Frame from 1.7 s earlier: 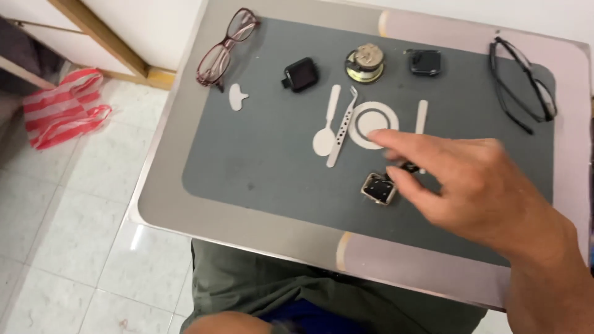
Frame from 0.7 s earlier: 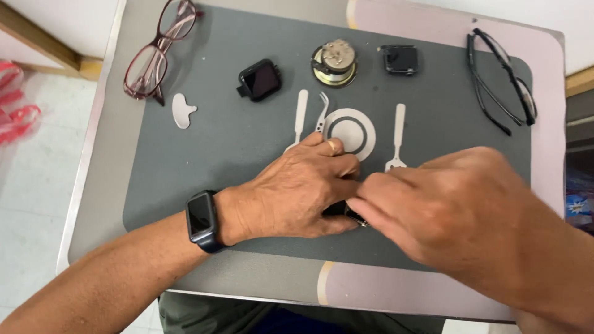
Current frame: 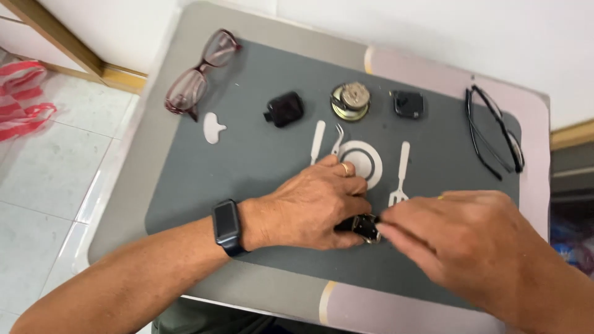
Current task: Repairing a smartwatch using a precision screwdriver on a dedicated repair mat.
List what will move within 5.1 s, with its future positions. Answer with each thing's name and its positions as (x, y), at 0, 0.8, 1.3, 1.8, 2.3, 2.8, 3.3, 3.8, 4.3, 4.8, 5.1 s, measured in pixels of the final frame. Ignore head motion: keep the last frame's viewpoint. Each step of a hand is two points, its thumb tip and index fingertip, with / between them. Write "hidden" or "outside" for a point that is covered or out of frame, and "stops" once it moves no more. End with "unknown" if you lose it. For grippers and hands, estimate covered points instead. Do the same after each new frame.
black precision screwdriver: (373, 221) (397, 210) (397, 219) (404, 215) (395, 219) (406, 217) (399, 218) (397, 221) (407, 215) (396, 219) (400, 217)
right hand: (390, 232)/(383, 225) (382, 209)/(368, 183) (395, 216)/(389, 185) (389, 208)/(390, 188) (396, 215)/(389, 189) (395, 208)/(393, 191) (397, 206)/(394, 185) (395, 215)/(389, 193) (389, 203)/(393, 185) (394, 211)/(390, 185) (396, 202)/(393, 182)

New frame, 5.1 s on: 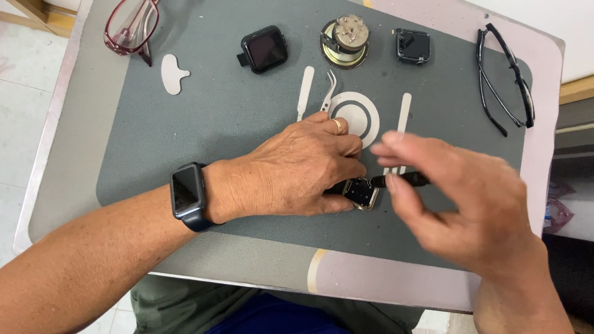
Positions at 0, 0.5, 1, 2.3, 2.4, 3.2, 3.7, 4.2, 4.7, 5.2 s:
right hand: (395, 163)/(394, 138) (393, 177)/(386, 156) (385, 166)/(392, 146) (391, 178)/(386, 155) (387, 171)/(389, 151) (389, 167)/(392, 147) (391, 180)/(383, 157) (386, 172)/(390, 150) (386, 167)/(394, 141) (391, 173)/(388, 151)

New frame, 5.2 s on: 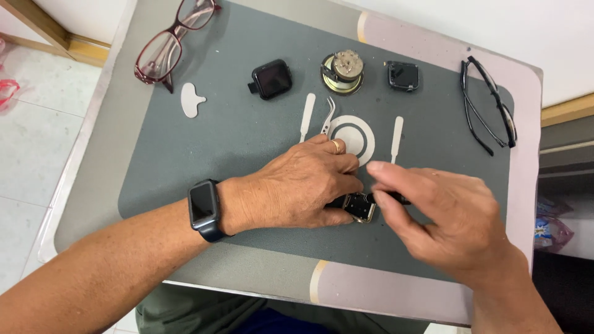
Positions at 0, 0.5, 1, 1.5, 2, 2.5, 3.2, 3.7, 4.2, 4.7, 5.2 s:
black precision screwdriver: (391, 197) (400, 192) hidden hidden hidden hidden (406, 194) (399, 196) (383, 194) (372, 219) (369, 216)
opened silver smartwatch case: (358, 207) (360, 208) (357, 211) (358, 212) (358, 211) (358, 211) (362, 208) (359, 204) (359, 203) (357, 218) (357, 220)
left hand: (354, 218)/(347, 197) (353, 221)/(359, 194) (353, 220)/(360, 197) (354, 221)/(356, 196) (355, 222)/(359, 197) (356, 221)/(346, 197) (357, 217)/(348, 194) (351, 219)/(356, 192) (353, 220)/(349, 194) (348, 232)/(350, 203) (350, 234)/(351, 207)
right hand: (385, 189)/(381, 168) (377, 185)/(382, 162) (387, 189)/(377, 165) (378, 186)/(379, 168) (390, 185)/(378, 169) (388, 195)/(376, 178) (391, 180)/(385, 161) (389, 190)/(386, 163) (383, 190)/(365, 169) (366, 211)/(358, 189) (381, 211)/(360, 192)

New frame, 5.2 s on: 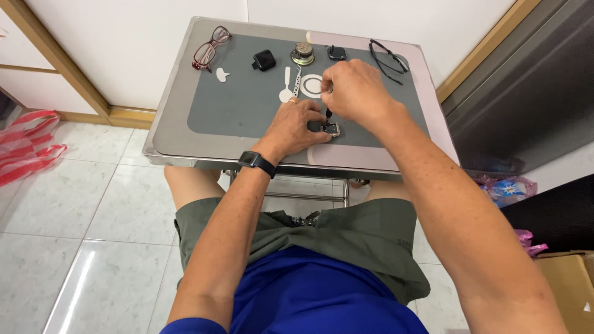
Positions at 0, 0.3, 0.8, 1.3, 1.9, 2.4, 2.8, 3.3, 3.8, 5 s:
right hand: (333, 92)/(321, 91) (327, 96)/(316, 84) (329, 90)/(317, 81) (329, 95)/(318, 86) (329, 99)/(309, 82) (330, 97)/(319, 86) (330, 93)/(320, 81) (331, 99)/(315, 80) (329, 92)/(319, 80) (334, 94)/(316, 75)

